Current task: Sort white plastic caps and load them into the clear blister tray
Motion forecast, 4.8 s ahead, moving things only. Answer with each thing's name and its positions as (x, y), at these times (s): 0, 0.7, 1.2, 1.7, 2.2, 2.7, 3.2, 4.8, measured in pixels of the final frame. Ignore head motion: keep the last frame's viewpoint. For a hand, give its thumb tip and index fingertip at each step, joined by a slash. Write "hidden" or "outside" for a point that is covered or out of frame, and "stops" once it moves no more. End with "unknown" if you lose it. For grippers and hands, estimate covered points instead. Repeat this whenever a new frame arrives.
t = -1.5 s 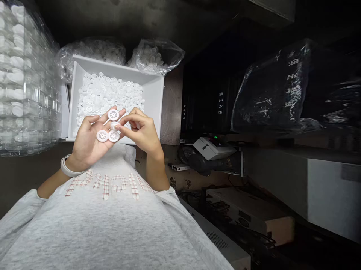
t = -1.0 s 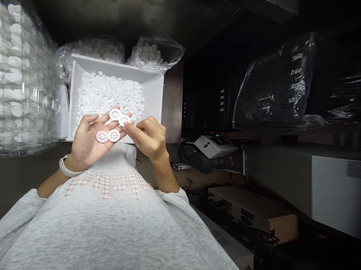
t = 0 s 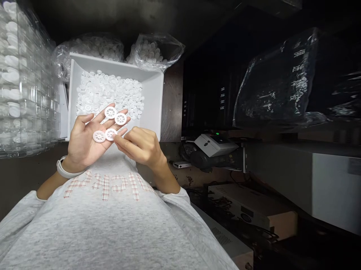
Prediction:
handful of white plastic caps: (111, 126) (112, 126) (112, 126) (112, 126) (112, 127) (114, 126) (116, 123) (115, 119)
right hand: (117, 136)/(116, 137) (121, 139)/(122, 144) (122, 144)/(122, 145) (121, 148)/(120, 150) (119, 144)/(116, 146) (108, 135)/(109, 134) (109, 131)/(107, 131) (135, 109)/(135, 111)

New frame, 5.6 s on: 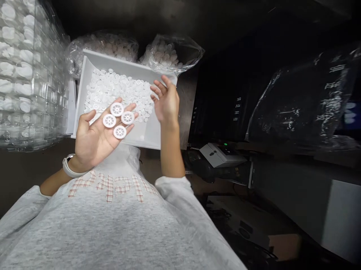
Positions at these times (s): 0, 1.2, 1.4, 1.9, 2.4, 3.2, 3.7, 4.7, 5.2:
handful of white plastic caps: (118, 120) (116, 134) (115, 134) (118, 134) (95, 136) (113, 139) (112, 136) (113, 132) (119, 130)
left hand: (98, 107)/(122, 99) (107, 127)/(100, 104) (103, 126)/(100, 106) (80, 111)/(99, 106) (98, 112)/(112, 97) (110, 115)/(128, 116) (106, 114)/(126, 108) (103, 114)/(120, 103) (112, 116)/(131, 109)
right hand: (167, 81)/(159, 79) (140, 113)/(106, 94) (137, 113)/(104, 95) (139, 117)/(112, 96) (93, 136)/(82, 113) (112, 126)/(115, 119) (113, 139)/(119, 126) (115, 144)/(119, 139) (128, 116)/(130, 115)

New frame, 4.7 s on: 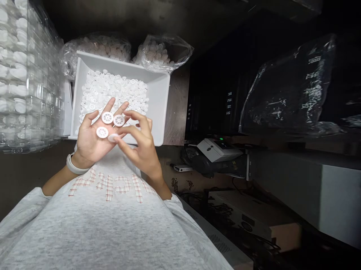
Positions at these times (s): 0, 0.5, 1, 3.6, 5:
handful of white plastic caps: (111, 127) (117, 125) (114, 121) (119, 116) (125, 125)
left hand: (100, 109)/(116, 98) (109, 111)/(127, 104) (105, 111)/(121, 103) (99, 107)/(122, 97) (108, 112)/(119, 105)
right hand: (114, 137)/(116, 133) (124, 110)/(126, 110) (110, 135)/(108, 132) (185, 163)/(146, 142) (142, 107)/(123, 93)

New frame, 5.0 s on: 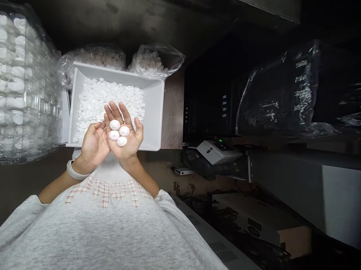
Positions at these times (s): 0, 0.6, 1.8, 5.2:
handful of white plastic caps: (118, 133) (119, 140) hidden hidden
left hand: (102, 121)/(113, 114) (111, 128)/(113, 116) (96, 122)/(102, 120) (92, 115)/(101, 114)
right hand: (134, 116)/(116, 103) (135, 119)/(115, 102) (93, 132)/(82, 129) (101, 118)/(103, 115)

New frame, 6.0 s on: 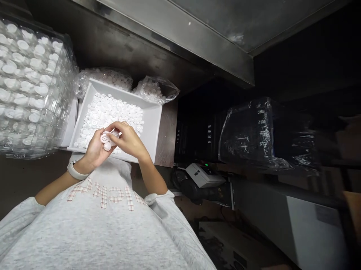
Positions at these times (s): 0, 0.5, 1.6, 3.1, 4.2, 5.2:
left hand: (105, 128)/(112, 128) (107, 128)/(117, 123) (106, 129)/(116, 123) (106, 130)/(114, 124) (104, 131)/(120, 129) (99, 128)/(111, 124)
right hand: (107, 134)/(106, 132) (114, 126)/(115, 126) (111, 144)/(111, 133) (115, 137)/(116, 136) (121, 129)/(124, 132) (120, 130)/(124, 136)

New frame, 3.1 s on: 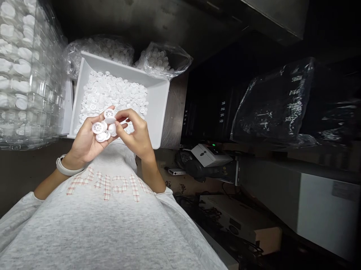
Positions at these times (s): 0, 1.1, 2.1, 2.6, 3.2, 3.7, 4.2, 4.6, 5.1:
handful of white plastic caps: (105, 127) (106, 129) (105, 126) (104, 126) (105, 127) (106, 129) (107, 131) (111, 133) (109, 133)
left hand: (104, 115)/(113, 107) (101, 116)/(120, 112) (96, 112)/(110, 107) (96, 112)/(112, 108) (96, 112)/(116, 109) (102, 114)/(119, 109) (105, 116)/(119, 110) (108, 118)/(122, 115) (107, 118)/(123, 114)
right hand: (115, 122)/(116, 121) (121, 111)/(125, 116) (119, 114)/(126, 120) (120, 113)/(125, 119) (116, 101)/(109, 119) (115, 109)/(117, 119) (119, 114)/(113, 111) (122, 119)/(121, 122) (141, 103)/(136, 113)

